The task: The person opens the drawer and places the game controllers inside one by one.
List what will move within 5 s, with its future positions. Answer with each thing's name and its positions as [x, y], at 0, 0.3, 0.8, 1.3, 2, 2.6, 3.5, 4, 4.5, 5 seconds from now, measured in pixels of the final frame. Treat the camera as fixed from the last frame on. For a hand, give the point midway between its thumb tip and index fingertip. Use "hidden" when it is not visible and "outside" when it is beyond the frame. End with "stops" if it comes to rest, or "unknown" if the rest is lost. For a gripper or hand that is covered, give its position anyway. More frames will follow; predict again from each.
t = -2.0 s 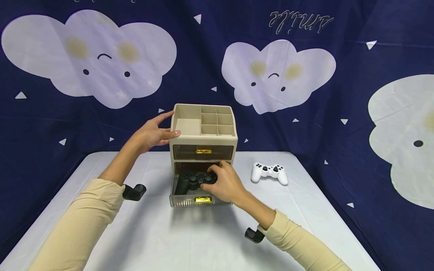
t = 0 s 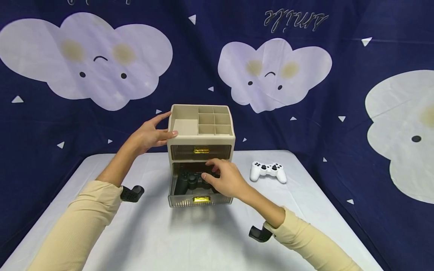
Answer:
translucent drawer with gold handle: [200, 193] [200, 193] [200, 193] [200, 193] [201, 193] [201, 190] [201, 184] [201, 177] [200, 172] [200, 169]
right hand: [204, 171] [202, 175] [202, 190] [206, 213] [206, 209] [205, 203] [204, 192] [205, 183] [204, 176] [204, 172]

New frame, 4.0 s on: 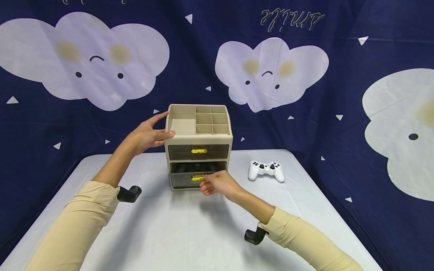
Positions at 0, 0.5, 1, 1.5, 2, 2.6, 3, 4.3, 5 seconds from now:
translucent drawer with gold handle: [199, 152] [199, 152] [199, 152] [199, 152] [199, 152] [198, 152] [197, 152] [197, 165] [198, 169]
right hand: [202, 183] [202, 176] [202, 171] [201, 170] [200, 170] [201, 154] [201, 153] [201, 172] [203, 178]

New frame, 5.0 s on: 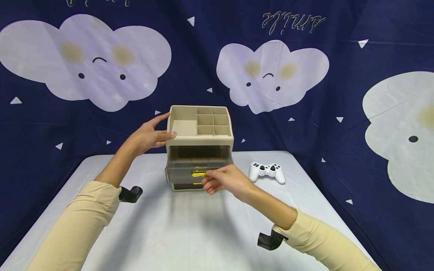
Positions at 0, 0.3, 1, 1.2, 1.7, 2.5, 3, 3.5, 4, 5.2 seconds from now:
right hand: [204, 179] [204, 183] [205, 187] [205, 187] [214, 179] [239, 145] [255, 140] [266, 146] [269, 151] [270, 168]

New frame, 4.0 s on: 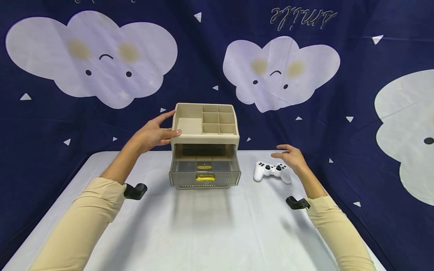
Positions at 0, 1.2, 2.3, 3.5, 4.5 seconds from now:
white game controller: [273, 171] [270, 170] [270, 173] [269, 174] [270, 158]
right hand: [275, 151] [276, 168] [276, 173] [276, 174] [277, 159]

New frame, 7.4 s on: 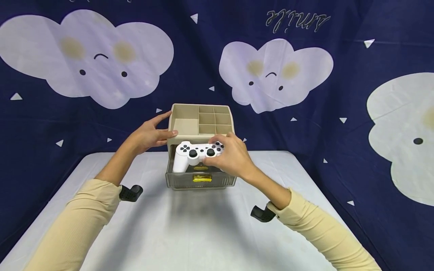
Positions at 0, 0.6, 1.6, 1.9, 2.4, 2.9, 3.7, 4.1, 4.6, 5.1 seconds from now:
white game controller: [200, 154] [200, 159] [201, 161] [201, 162] [201, 162] [203, 161] [207, 161] stops
right hand: [206, 153] [206, 159] [206, 161] [206, 162] [206, 162] [206, 162] [205, 160] [206, 183] [206, 192] [205, 186]

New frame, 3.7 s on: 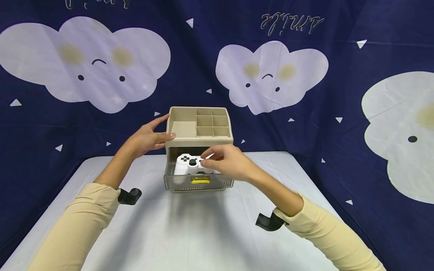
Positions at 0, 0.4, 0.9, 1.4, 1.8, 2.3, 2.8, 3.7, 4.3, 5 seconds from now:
translucent drawer with gold handle: [199, 178] [199, 178] [199, 178] [199, 178] [199, 176] [199, 171] [198, 166] [198, 160] [198, 156] [198, 154]
right hand: [202, 162] [203, 184] [204, 194] [203, 187] [202, 184] [202, 179] [202, 171] [201, 162] [200, 158] [200, 155]

